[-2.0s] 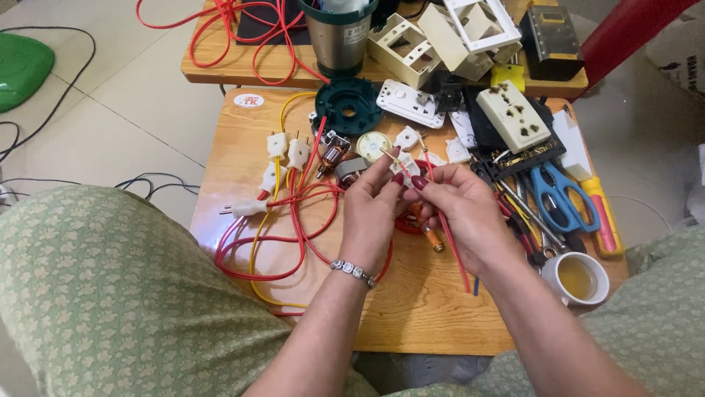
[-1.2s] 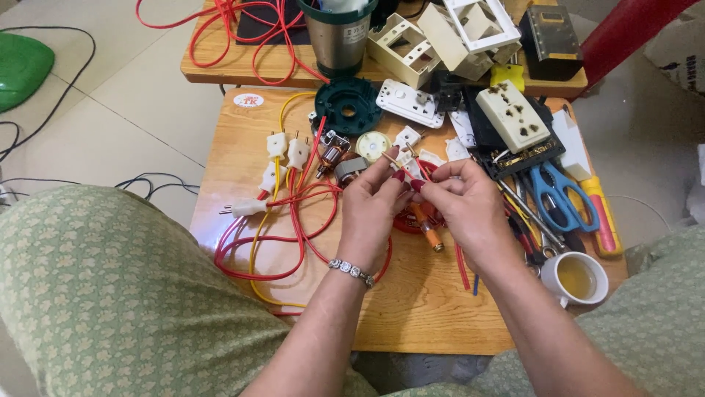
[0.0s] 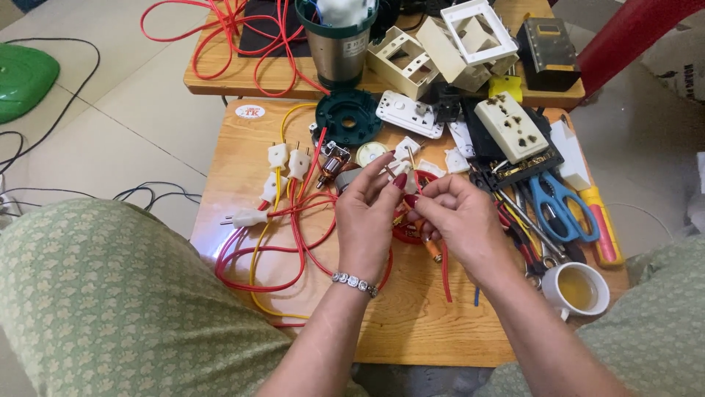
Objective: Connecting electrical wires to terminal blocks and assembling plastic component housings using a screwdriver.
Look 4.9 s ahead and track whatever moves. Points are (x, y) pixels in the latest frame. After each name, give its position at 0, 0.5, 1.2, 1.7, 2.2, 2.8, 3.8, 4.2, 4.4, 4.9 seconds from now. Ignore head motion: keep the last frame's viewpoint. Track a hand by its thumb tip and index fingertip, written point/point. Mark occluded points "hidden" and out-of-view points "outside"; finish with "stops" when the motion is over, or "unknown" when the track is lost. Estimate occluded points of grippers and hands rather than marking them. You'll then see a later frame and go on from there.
white plug housing half: (403, 176) (402, 178) (406, 186) (399, 175) (404, 179) (414, 190) (411, 189) (421, 196) stops
short red wire with brass pins: (445, 259) (423, 177) (449, 252) (441, 244) (437, 239) (451, 267) (439, 251) (439, 257) (437, 260) (430, 261)
left hand: (402, 180)/(391, 152) (394, 180)/(389, 161) (404, 189)/(404, 164) (392, 179)/(390, 159) (396, 183)/(393, 164) (406, 196)/(411, 169) (419, 197)/(413, 168) (430, 208)/(417, 166) (433, 209)/(420, 170) (429, 211)/(419, 172)
right hand: (416, 203)/(421, 197) (423, 187)/(424, 184) (413, 205)/(421, 202) (416, 193)/(411, 187) (418, 194)/(416, 194) (429, 208)/(430, 205) (445, 188)/(437, 170) (440, 185)/(433, 175) (440, 184)/(433, 175) (434, 183)/(430, 178)

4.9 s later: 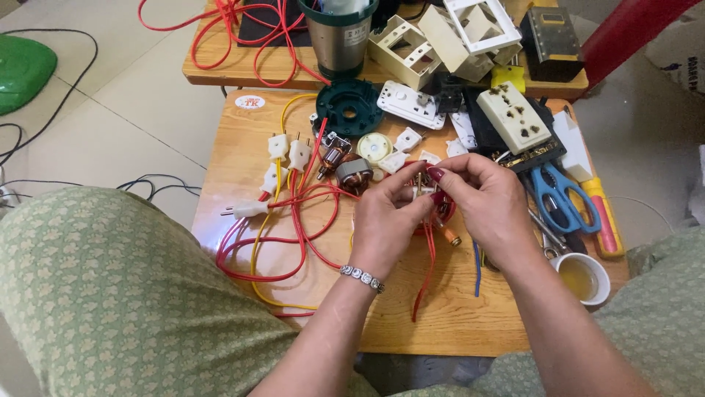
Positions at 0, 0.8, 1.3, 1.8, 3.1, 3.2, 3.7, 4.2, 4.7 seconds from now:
white plug housing half: (423, 193) (426, 208) (424, 209) (406, 188) (415, 194) (416, 194) (421, 205) (420, 209) (426, 217)
short red wire with brass pins: (432, 254) (432, 263) (428, 264) (440, 238) (430, 249) (431, 250) (434, 260) (427, 264) (429, 275)
left hand: (431, 204)/(421, 165) (435, 208)/(422, 175) (433, 212)/(418, 171) (407, 181)/(396, 160) (426, 192)/(412, 162) (427, 193)/(413, 164) (434, 200)/(423, 169) (438, 208)/(429, 168) (438, 223)/(435, 179)
right hand: (436, 176)/(433, 171) (424, 187)/(419, 177) (425, 199)/(423, 182) (422, 187)/(417, 182) (428, 177)/(426, 175) (428, 178)/(426, 176) (415, 186)/(417, 175) (425, 195)/(422, 192) (423, 201)/(423, 202)

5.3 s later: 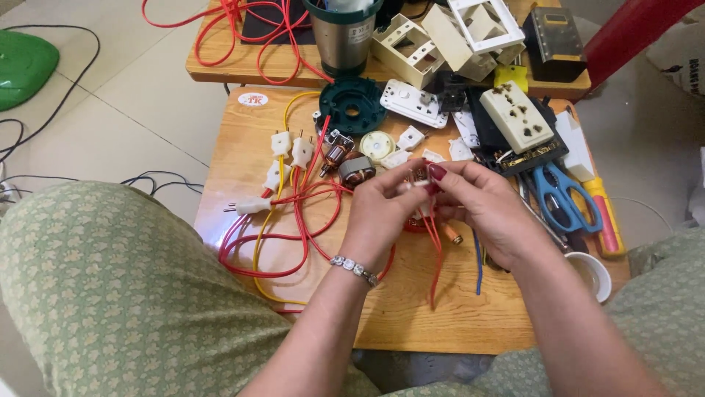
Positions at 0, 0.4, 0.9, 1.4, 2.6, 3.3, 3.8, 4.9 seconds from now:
white plug housing half: (416, 191) (399, 181) (402, 179) (400, 175) (405, 175) (402, 177) (402, 174) (416, 167)
short red wire with brass pins: (438, 248) (436, 223) (441, 223) (414, 199) (444, 232) (445, 229) (443, 227) (451, 225)
left hand: (427, 196)/(422, 164) (400, 172)/(392, 155) (404, 171)/(396, 155) (401, 168)/(392, 154) (408, 170)/(398, 156) (407, 162)/(396, 152) (402, 166)/(393, 152) (408, 155)/(406, 149)
right hand: (432, 174)/(428, 171) (426, 182)/(416, 187) (415, 194)/(411, 189) (404, 192)/(401, 181) (409, 192)/(407, 181) (412, 198)/(403, 177) (410, 191)/(401, 176) (420, 178)/(414, 186)

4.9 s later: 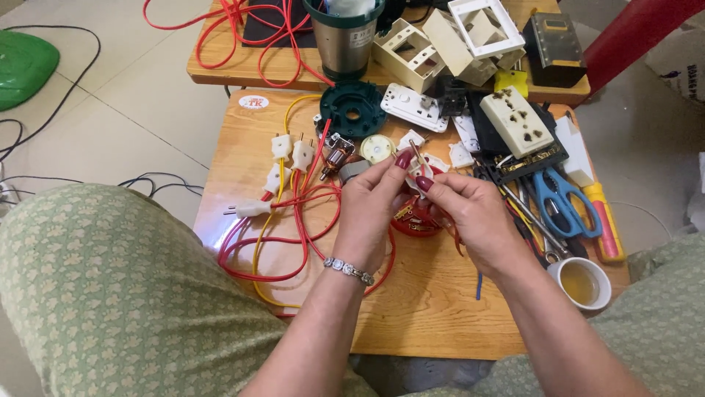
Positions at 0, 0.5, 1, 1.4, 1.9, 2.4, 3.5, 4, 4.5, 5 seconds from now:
white plug housing half: (419, 171) (419, 172) (418, 175) (423, 173) (414, 186) (383, 202) stops
short red wire with brass pins: (454, 229) (456, 230) (454, 232) (458, 232) (451, 237) (411, 244) stops
orange tester screwdriver: hidden hidden hidden hidden hidden (440, 213) (423, 192) stops
left hand: (410, 160)/(409, 153) (408, 163)/(406, 154) (413, 167)/(407, 151) (417, 163)/(413, 150) (419, 172)/(410, 164) (383, 190)/(382, 181) (389, 192)/(385, 183) stops
right hand: (422, 182)/(416, 190) (426, 182)/(418, 188) (424, 190)/(416, 196) (426, 188)/(417, 190) (417, 203)/(412, 209) (446, 213)/(437, 202) (422, 216)/(424, 215) (430, 218)/(425, 219) (424, 217)/(426, 216) (429, 220)/(429, 219)

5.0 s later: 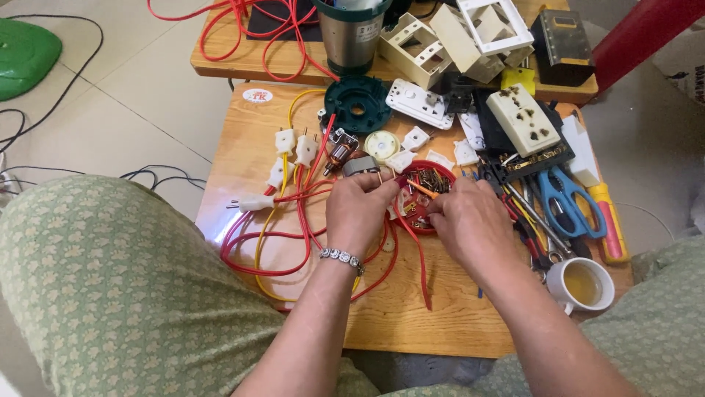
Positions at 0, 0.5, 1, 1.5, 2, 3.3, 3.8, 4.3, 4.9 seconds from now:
white plug housing half: (392, 201) (394, 201) (394, 201) (395, 200) (394, 203) (402, 188) (401, 184) (408, 176) (407, 176)
short red wire with brass pins: (419, 245) (421, 246) (419, 244) (420, 244) (420, 246) (430, 235) (437, 243) (412, 198) (413, 200)
left hand: (395, 191)/(391, 181) (396, 190)/(392, 181) (395, 191)/(391, 182) (397, 191)/(393, 180) (397, 193)/(393, 183) (405, 174)/(398, 167) (408, 169)/(401, 161) (409, 161)/(400, 152) (408, 159)/(399, 150)
right hand: (433, 219)/(433, 217) (428, 218)/(428, 217) (433, 203)/(435, 199) (434, 213)/(433, 211) (441, 202)/(435, 196) (411, 198)/(416, 181) (403, 198)/(410, 184) (408, 187)/(431, 168) (412, 191)/(418, 183)

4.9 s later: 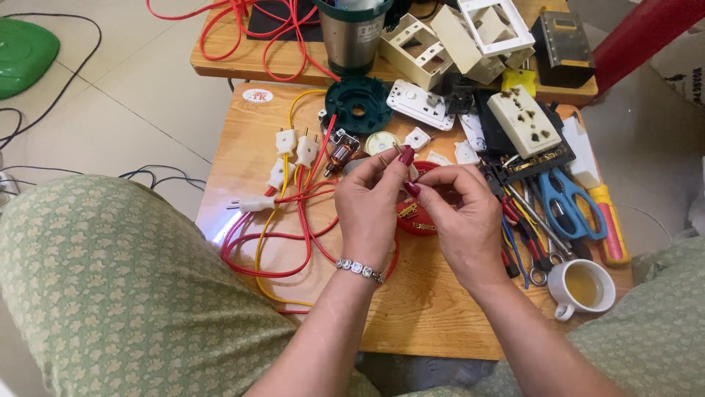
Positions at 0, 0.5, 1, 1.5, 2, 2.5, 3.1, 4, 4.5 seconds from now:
short red wire with brass pins: (414, 198) (420, 199) (439, 229) hidden hidden hidden (422, 200) (452, 246) (441, 226)
left hand: (410, 158)/(401, 149) (417, 160)/(409, 150) (418, 157)/(410, 144) (408, 158)/(399, 148) (407, 159)/(401, 147) (414, 160)/(410, 149) (418, 163)/(412, 154) (412, 163)/(407, 160) (385, 141)/(409, 152)
right hand: (414, 189)/(419, 182) (414, 186)/(431, 174) (416, 185)/(430, 185) (413, 186)/(423, 182) (413, 185)/(424, 184) (414, 190)/(423, 187) (416, 193)/(414, 189) (412, 192)/(410, 201) (419, 181)/(411, 188)

